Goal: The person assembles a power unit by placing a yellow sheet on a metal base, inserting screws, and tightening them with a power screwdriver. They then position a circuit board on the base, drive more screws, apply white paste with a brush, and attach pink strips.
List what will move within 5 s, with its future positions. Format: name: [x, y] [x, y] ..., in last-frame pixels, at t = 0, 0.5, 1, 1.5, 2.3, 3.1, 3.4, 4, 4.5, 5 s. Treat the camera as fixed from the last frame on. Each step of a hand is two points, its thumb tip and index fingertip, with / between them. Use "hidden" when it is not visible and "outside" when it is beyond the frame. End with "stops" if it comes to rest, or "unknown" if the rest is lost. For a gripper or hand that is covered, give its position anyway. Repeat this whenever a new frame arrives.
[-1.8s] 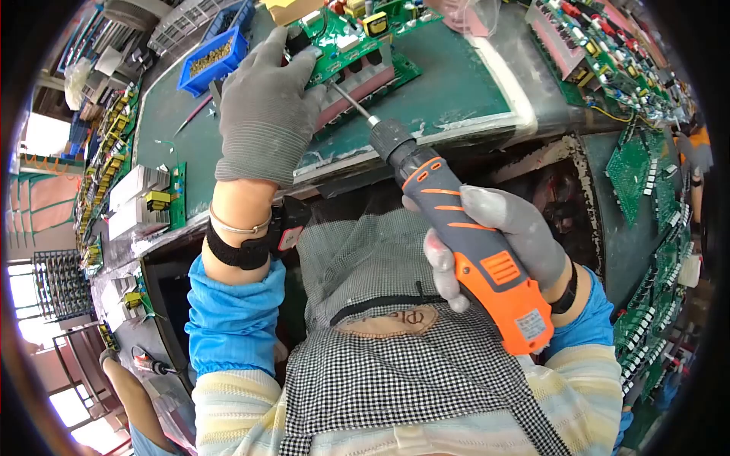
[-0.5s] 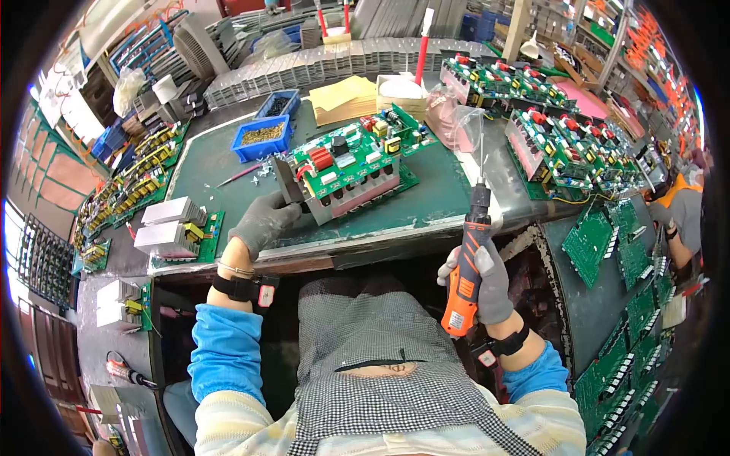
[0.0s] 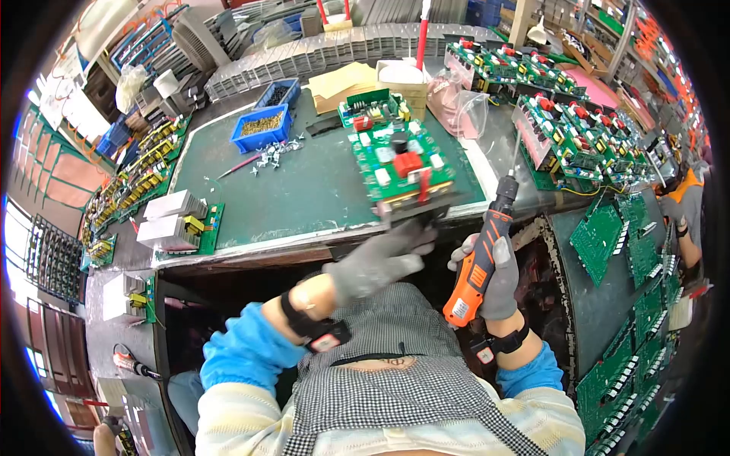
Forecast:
orange and gray power screwdriver: [481, 253] [499, 238] [483, 228] [431, 158] [469, 226] [467, 242] [472, 251] [482, 259] [470, 233] [481, 233]
green circuit board assembly with red components: [395, 154] [415, 151] [409, 148] [335, 152] [353, 154] [360, 154] [363, 152] [382, 152] [353, 147] [339, 157]
left hand: [418, 265]/[423, 223] [356, 194]/[362, 181] [359, 166]/[364, 152] [316, 210]/[316, 199] [313, 188]/[315, 133] [321, 178]/[326, 142] [322, 180]/[325, 143] [375, 168]/[375, 109] [392, 163]/[378, 120] [249, 135]/[244, 122]
right hand: [503, 240]/[479, 238] [528, 221]/[505, 209] [508, 213]/[486, 203] [443, 126]/[425, 137] [496, 200]/[462, 186] [491, 218]/[456, 224] [495, 229]/[462, 235] [513, 237]/[468, 245] [496, 215]/[455, 229] [512, 212]/[482, 187]

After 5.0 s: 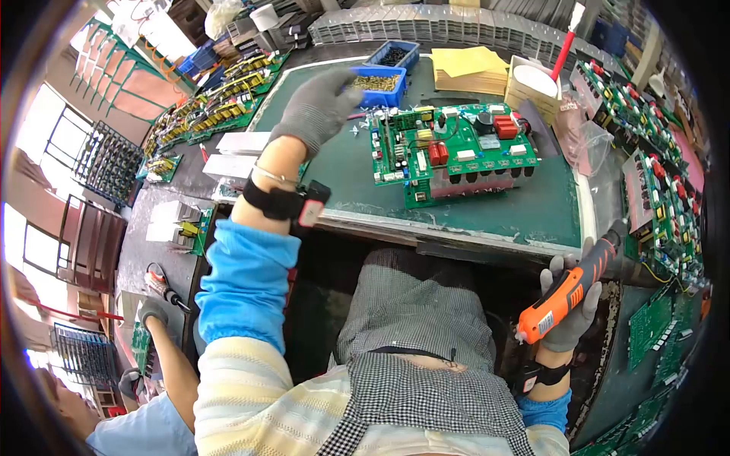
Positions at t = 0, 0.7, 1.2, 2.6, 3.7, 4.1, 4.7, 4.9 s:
orange and gray power screwdriver: [570, 287] [533, 268] [434, 278] [485, 315] [515, 316] [511, 311] [518, 323] [513, 322]
green circuit board assembly with red components: [456, 148] [456, 148] [456, 148] [456, 148] [481, 152] stops
small silver screw: hidden [342, 100] [344, 131] [408, 170] [513, 184] [511, 188] [520, 196] [514, 193]
left hand: [365, 95]/[359, 77] [339, 102]/[343, 106] [319, 122]/[334, 137] [406, 169]/[403, 166] [483, 187]/[504, 144] [488, 184]/[503, 145] [484, 172]/[506, 142] [485, 173]/[506, 145]
right hand: [607, 282]/[587, 239] [539, 273]/[527, 245] [426, 312]/[424, 241] [495, 340]/[461, 295] [517, 330]/[504, 292] [513, 320]/[499, 287] [531, 314]/[504, 297] [532, 310]/[502, 301]

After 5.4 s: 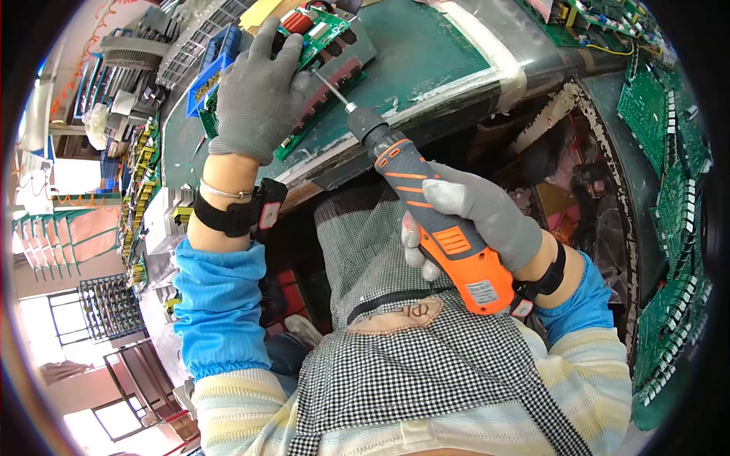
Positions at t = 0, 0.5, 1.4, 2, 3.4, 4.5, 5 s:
orange and gray power screwdriver: [431, 209] [433, 207] [434, 194] [435, 194] [435, 76] [386, 70] [386, 70]
green circuit board assembly with red components: [308, 57] [308, 57] [309, 57] [307, 54] [273, 83] [273, 83] [277, 79]
left hand: [300, 74]/[298, 35] [297, 74]/[296, 36] [297, 71]/[295, 35] [299, 74]/[294, 37] [184, 160]/[176, 145] [189, 160]/[194, 143] [197, 143]/[209, 120]
right hand: [429, 185]/[401, 187] [421, 187]/[400, 184] [426, 157]/[397, 170] [431, 164]/[400, 175] [425, 66]/[420, 47] [406, 42]/[405, 4] [382, 51]/[406, 27]

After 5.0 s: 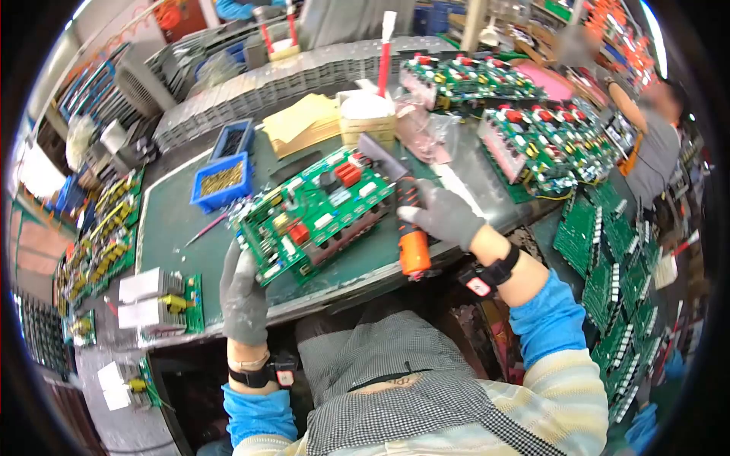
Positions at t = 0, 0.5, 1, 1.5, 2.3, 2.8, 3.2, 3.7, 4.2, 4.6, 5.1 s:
green circuit board assembly with red components: [316, 213] [314, 211] [314, 210] [314, 209] [314, 214] [315, 213] [316, 213] [312, 215] [323, 212] [471, 201] [484, 198]
clear plastic bag of pink strips: [425, 135] [425, 135] [413, 129] [418, 119] [427, 129] [420, 129] [405, 130] stops
left hand: [244, 254]/[250, 232] [243, 256]/[255, 235] [245, 260]/[256, 239] [251, 264]/[264, 241] [240, 267]/[256, 245] [245, 264]/[260, 245] [247, 267]/[264, 248] [235, 258]/[248, 243] [229, 257]/[253, 229] [450, 246]/[468, 227] [492, 245]/[502, 230]
right hand: [404, 212]/[417, 191] [419, 187]/[433, 166] [393, 123]/[382, 110] [374, 133]/[371, 128] [459, 174]/[456, 164] [439, 127]/[463, 112] [405, 134]/[406, 127] [382, 152]/[385, 138] [394, 133]/[389, 129] [488, 131]/[474, 115] [473, 142]/[468, 128]

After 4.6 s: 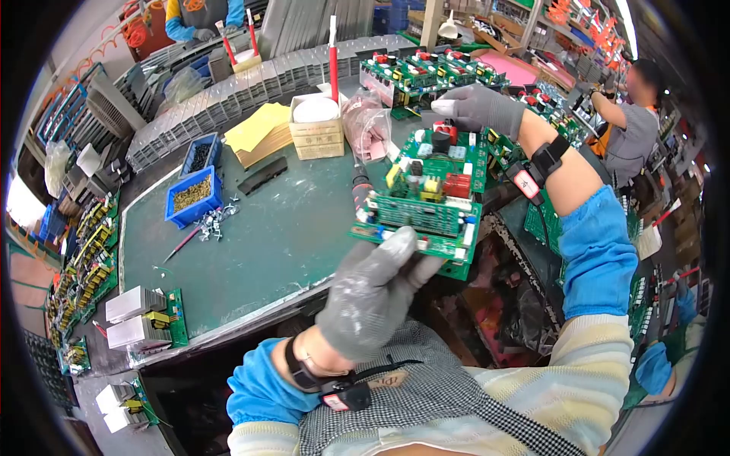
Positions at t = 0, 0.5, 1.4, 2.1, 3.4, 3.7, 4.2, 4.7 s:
green circuit board assembly with red components: [431, 192] [446, 187] [436, 146] [419, 140] stops
circuit board with two aluminum heat sinks: [143, 319] [143, 319] [143, 319] [143, 319] [143, 319] [279, 248] [279, 251] [276, 241]
red-handled brush: [333, 65] [333, 65] [333, 65] [333, 65] [333, 65] [339, 51] [366, 41] [339, 73]
left hand: [400, 234]/[419, 215] [452, 231]/[463, 216] [481, 174]/[480, 170] [102, 318]/[97, 301] [256, 322]/[198, 272] [264, 311]/[209, 262] [261, 310]/[226, 262] [212, 268]/[234, 277]
right hand: [443, 121]/[428, 106] [427, 133]/[424, 120] [471, 162]/[462, 141] [212, 329]/[200, 294] [298, 81]/[299, 85] [311, 82]/[316, 79] [323, 37]/[324, 11] [319, 93]/[318, 91]

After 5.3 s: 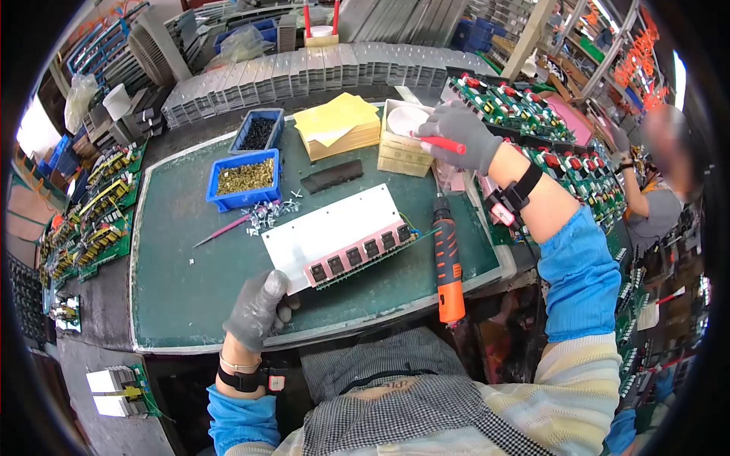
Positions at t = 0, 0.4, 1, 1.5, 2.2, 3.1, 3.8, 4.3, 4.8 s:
circuit board with two aluminum heat sinks: [338, 238] [336, 237] [334, 245] [330, 247] [336, 240] [337, 241] [338, 242] [371, 273] [346, 283]
red-handled brush: [439, 142] [451, 154] [429, 168] [400, 155] [476, 128] [442, 142] [503, 166] [509, 94] [434, 140]
left hand: [275, 270]/[292, 295] [275, 270]/[294, 288] [275, 268]/[296, 301] [275, 267]/[295, 300] [277, 270]/[295, 286] [277, 273]/[295, 285] [279, 279]/[295, 293] [339, 341]/[310, 276] [311, 347]/[284, 271]
right hand: [429, 146]/[423, 138] [437, 153]/[430, 143] [381, 210]/[366, 183] [322, 216]/[324, 196] [426, 175]/[430, 162] [370, 207]/[375, 185] [438, 214]/[437, 199] [480, 109]/[476, 103] [424, 141]/[419, 136]

